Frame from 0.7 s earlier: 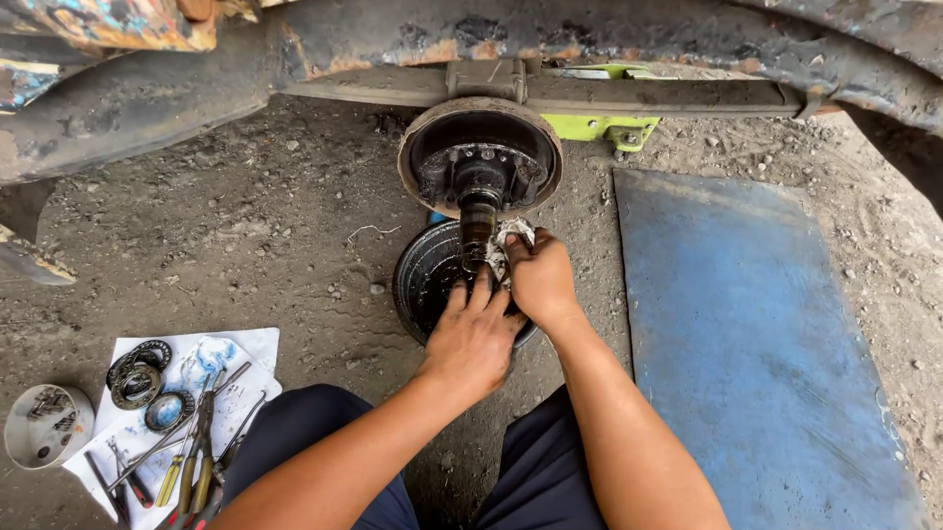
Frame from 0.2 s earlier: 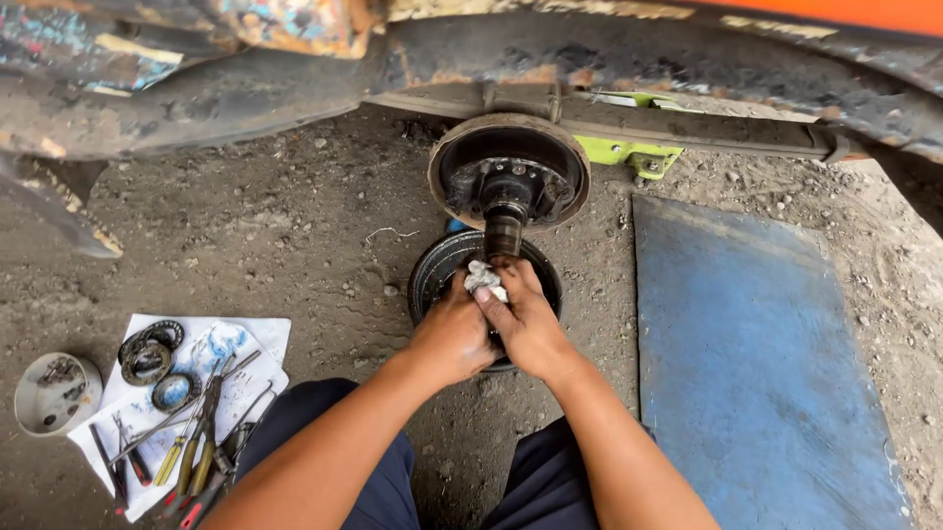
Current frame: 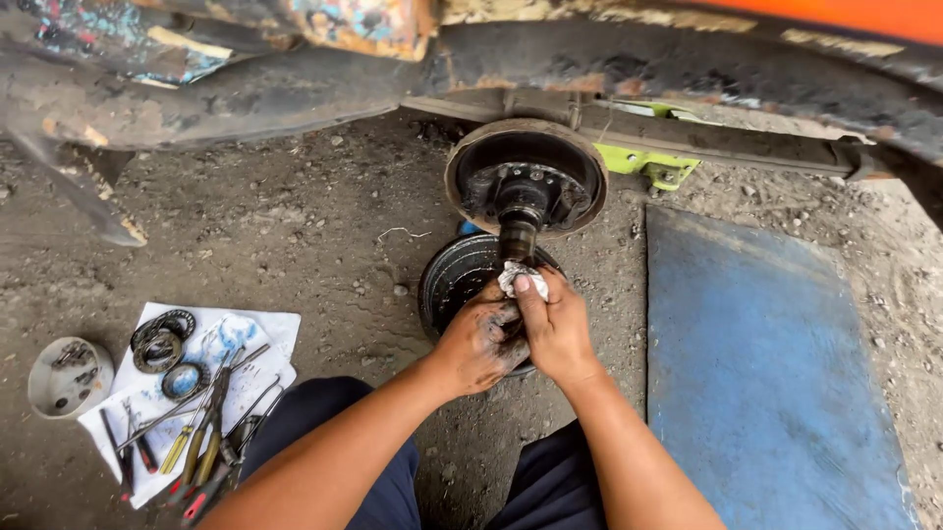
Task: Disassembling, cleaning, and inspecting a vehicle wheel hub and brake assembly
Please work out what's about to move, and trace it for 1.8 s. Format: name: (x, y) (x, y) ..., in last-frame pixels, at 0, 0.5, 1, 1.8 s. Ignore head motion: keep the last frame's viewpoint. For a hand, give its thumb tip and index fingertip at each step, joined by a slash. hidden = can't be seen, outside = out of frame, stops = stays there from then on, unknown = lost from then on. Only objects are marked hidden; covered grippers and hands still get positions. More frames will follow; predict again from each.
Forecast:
crumpled white rag: (520, 280) (472, 277) hidden hidden
left hand: (543, 339)/(544, 318) (468, 252)/(477, 238) (137, 430)/(144, 442) (204, 422)/(165, 417)
right hand: (518, 281)/(516, 297) (459, 318)/(466, 280) (539, 310)/(541, 287) (530, 321)/(530, 302)

